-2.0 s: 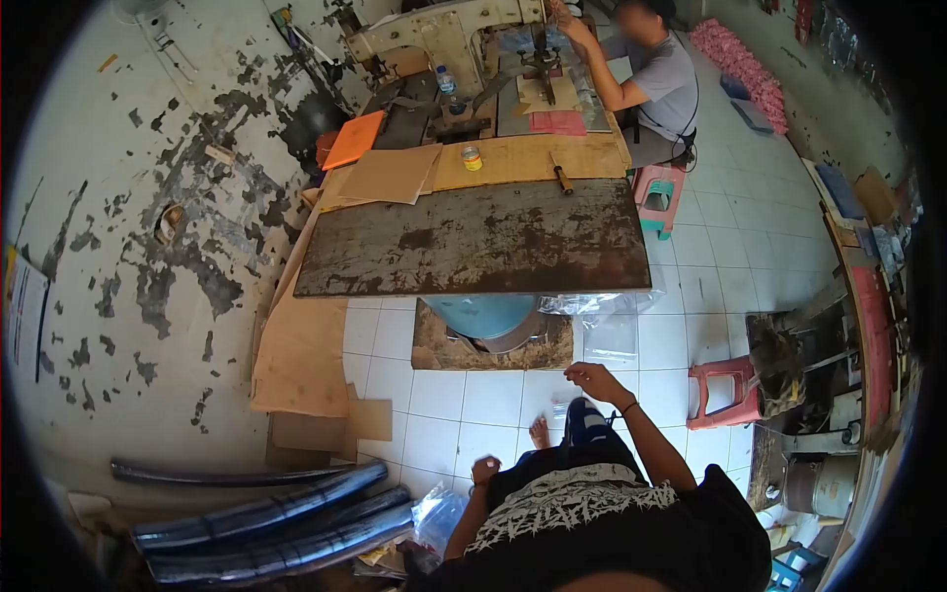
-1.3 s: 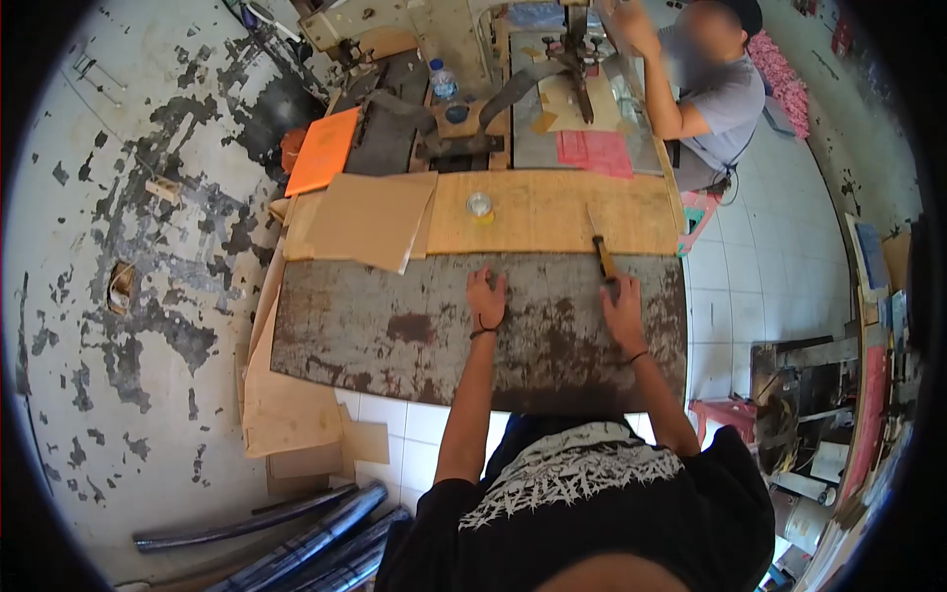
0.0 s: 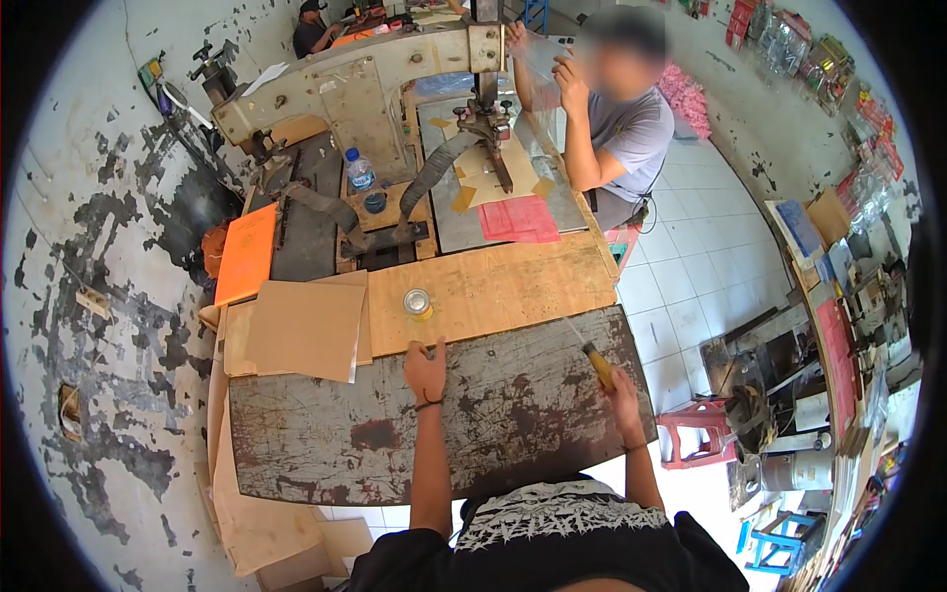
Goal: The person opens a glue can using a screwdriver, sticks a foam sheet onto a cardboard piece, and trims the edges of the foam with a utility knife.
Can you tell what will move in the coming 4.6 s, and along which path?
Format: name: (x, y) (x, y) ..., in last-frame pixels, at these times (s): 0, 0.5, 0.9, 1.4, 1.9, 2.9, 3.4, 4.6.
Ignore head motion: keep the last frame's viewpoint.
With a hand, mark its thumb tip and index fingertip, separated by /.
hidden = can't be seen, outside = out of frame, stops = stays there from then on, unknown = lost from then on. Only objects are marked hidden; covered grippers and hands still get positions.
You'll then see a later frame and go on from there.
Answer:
small yellow glue can: (419, 305) (426, 306) (503, 391) (506, 397) (503, 397) (505, 394) stops
screwdriver with black and yellow handle: (595, 360) (612, 417) (564, 420) (553, 427) (542, 429) (541, 432) (529, 432) (530, 430)
left hand: (442, 344)/(426, 353) (442, 314)/(415, 294) (523, 395)/(504, 379) stops
right hand: (609, 371)/(601, 371) (601, 434)/(604, 429) (572, 432)/(576, 413) (561, 440)/(559, 417) (549, 445)/(545, 427) (544, 445)/(544, 428) (527, 447)/(533, 432) (529, 445)/(534, 431)

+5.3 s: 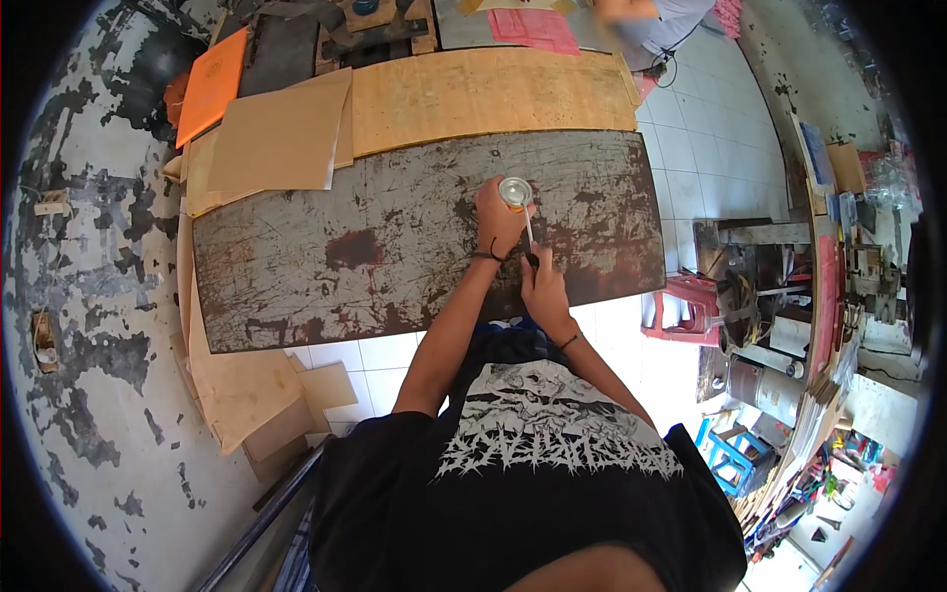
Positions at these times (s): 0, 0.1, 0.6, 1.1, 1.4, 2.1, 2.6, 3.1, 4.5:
small yellow glue can: (515, 194) (514, 194) (515, 193) (515, 192) (518, 193) (517, 195) (515, 196) (517, 196) (807, 403)
screwdriver with black and yellow handle: (531, 247) (536, 248) (530, 250) (539, 246) (551, 242) (555, 249) (556, 249) (559, 242) (802, 445)
left hand: (532, 207)/(505, 180) (530, 203)/(503, 176) (532, 208)/(505, 177) (532, 205)/(505, 174) (532, 208)/(507, 178) (538, 211)/(515, 180) (534, 206)/(506, 177) (535, 205)/(509, 178) (800, 420)/(831, 374)
right hand: (524, 264)/(534, 247) (528, 262)/(536, 246) (521, 263)/(531, 247) (534, 258)/(542, 244) (546, 258)/(555, 241) (550, 262)/(560, 244) (551, 259)/(559, 239) (559, 258)/(569, 243) (789, 464)/(807, 449)

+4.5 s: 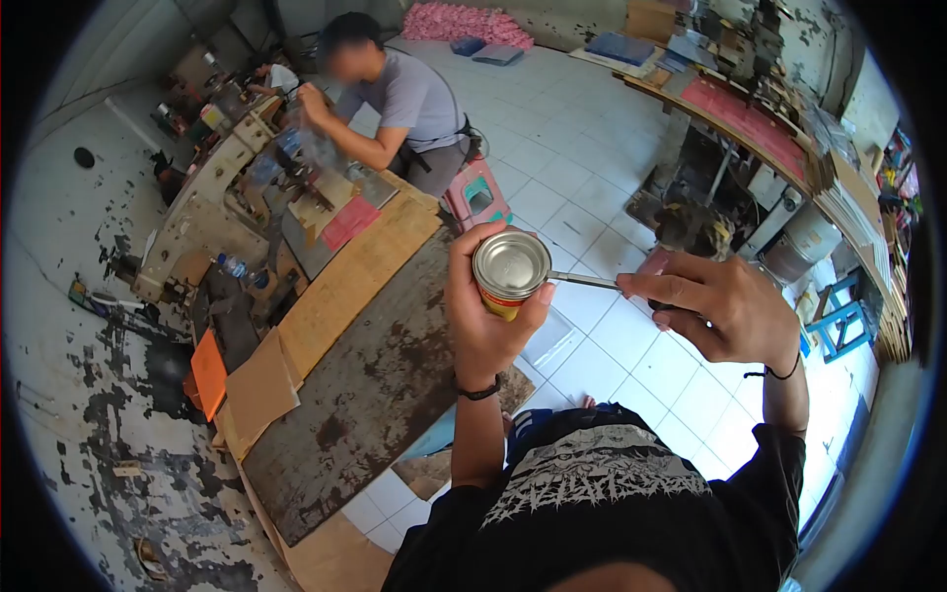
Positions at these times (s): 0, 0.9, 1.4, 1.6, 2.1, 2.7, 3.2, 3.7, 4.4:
small yellow glue can: (511, 271) (811, 238) (875, 255) (891, 282) hidden hidden hidden (908, 256) (884, 255)
screwdriver with black and yellow handle: (629, 287) (839, 284) (889, 301) (906, 323) hidden hidden hidden hidden (907, 266)
left hand: (552, 284)/(495, 223) (815, 258)/(814, 212) (875, 274)/(879, 238) (889, 297)/(897, 267) unknown
right hand: (664, 317)/(630, 283) (838, 308)/(839, 276) (886, 317)/(890, 292) (905, 340)/(906, 317) unknown

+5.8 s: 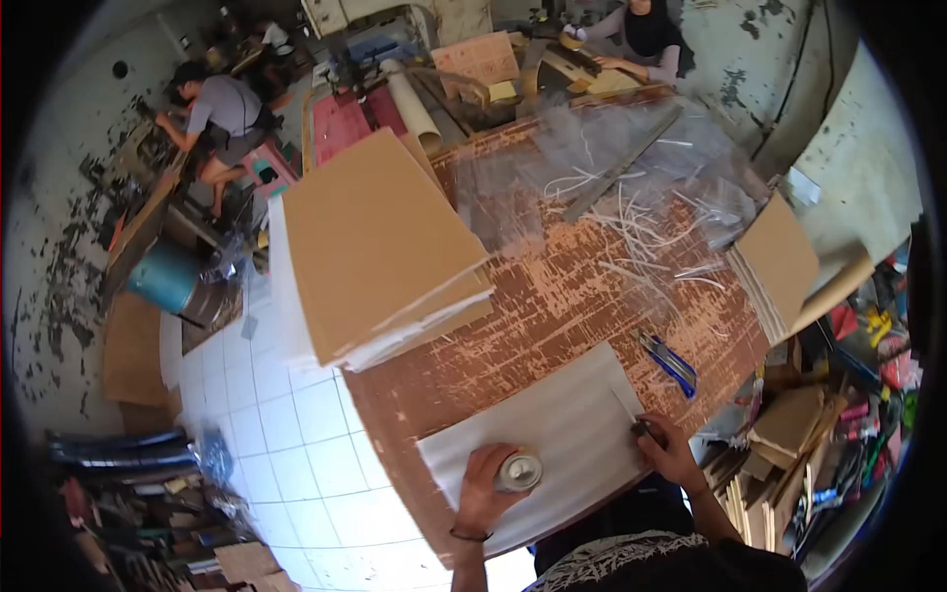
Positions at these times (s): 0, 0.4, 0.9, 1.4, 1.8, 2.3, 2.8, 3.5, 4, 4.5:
small yellow glue can: (518, 472) (526, 469) (616, 439) (613, 436) stops
screwdriver with black and yellow handle: (636, 422) (641, 439) (691, 426) (671, 457) (684, 460) (685, 465) (652, 462) (668, 465) (640, 466) (663, 473)
left hand: (533, 486)/(515, 449) (540, 474)/(516, 454) (631, 443)/(609, 423) (631, 437)/(604, 422) (630, 438)/(605, 425) (629, 431)/(597, 427) (629, 431)/(599, 427) (627, 437)/(598, 422) stops
right hand: (639, 444)/(639, 420) (652, 455)/(642, 426) (695, 446)/(699, 416) (681, 467)/(678, 449) (696, 467)/(691, 451) (698, 472)/(694, 455) (657, 479)/(659, 458) (678, 482)/(676, 460) (639, 487)/(648, 462) (673, 488)/(670, 467)

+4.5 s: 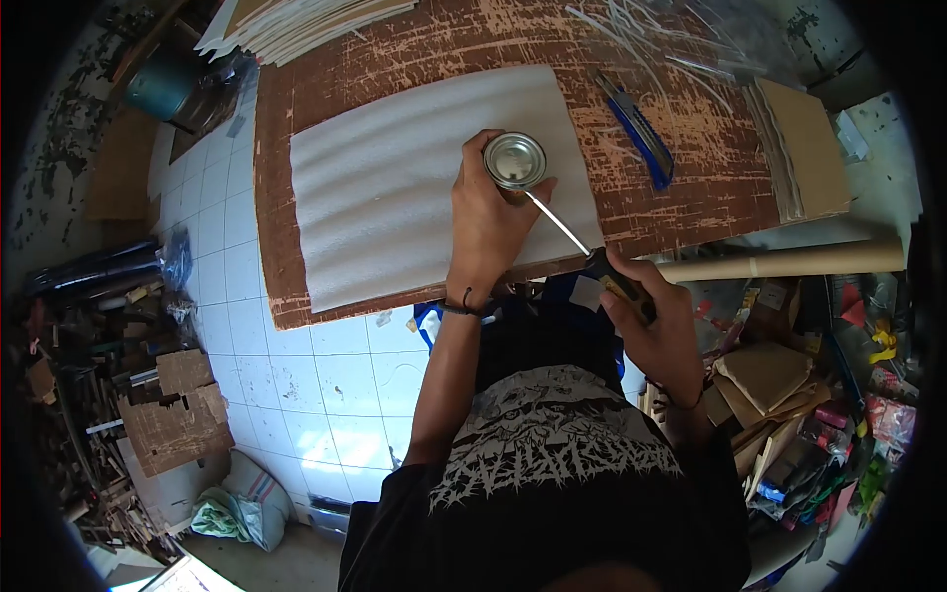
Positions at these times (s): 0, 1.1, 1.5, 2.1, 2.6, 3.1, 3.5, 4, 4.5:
screwdriver with black and yellow handle: (593, 260) (565, 255) (595, 249) (557, 255) (593, 245) (588, 250) (556, 257) (601, 234) (565, 252)
right hand: (606, 299)/(607, 256) (556, 290)/(574, 254) (608, 286)/(609, 240) (548, 295)/(564, 258) (608, 282)/(608, 232) (594, 282)/(599, 239) (550, 293)/(564, 258) (613, 269)/(617, 222) (559, 286)/(572, 248)

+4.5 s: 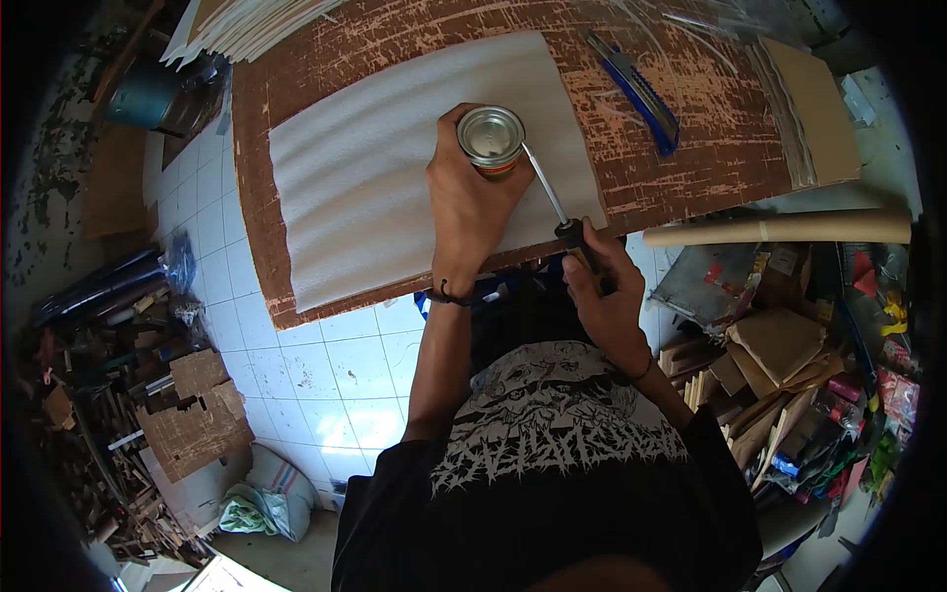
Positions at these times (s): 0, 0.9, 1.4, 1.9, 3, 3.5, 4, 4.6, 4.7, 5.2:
small yellow glue can: (490, 139) (510, 148) (511, 149) (514, 150) (506, 141) (502, 142) (504, 143) (507, 145) stops
screwdriver with black and yellow handle: (567, 228) (603, 236) (580, 234) (715, 71) (828, 67) (853, 99) (792, 481) (784, 442) (786, 442) hidden
left hand: (525, 157)/(478, 110) (543, 157)/(478, 120) (552, 157)/(477, 121) (551, 164)/(485, 104) (535, 158)/(482, 103) (533, 159)/(477, 106) (534, 161)/(487, 107) (532, 161)/(480, 106) (536, 163)/(484, 106) (544, 167)/(490, 111)
right hand: (562, 265)/(574, 223) (616, 268)/(619, 220) (587, 272)/(591, 232) (712, 85)/(723, 64) (833, 67)/(835, 64) unknown

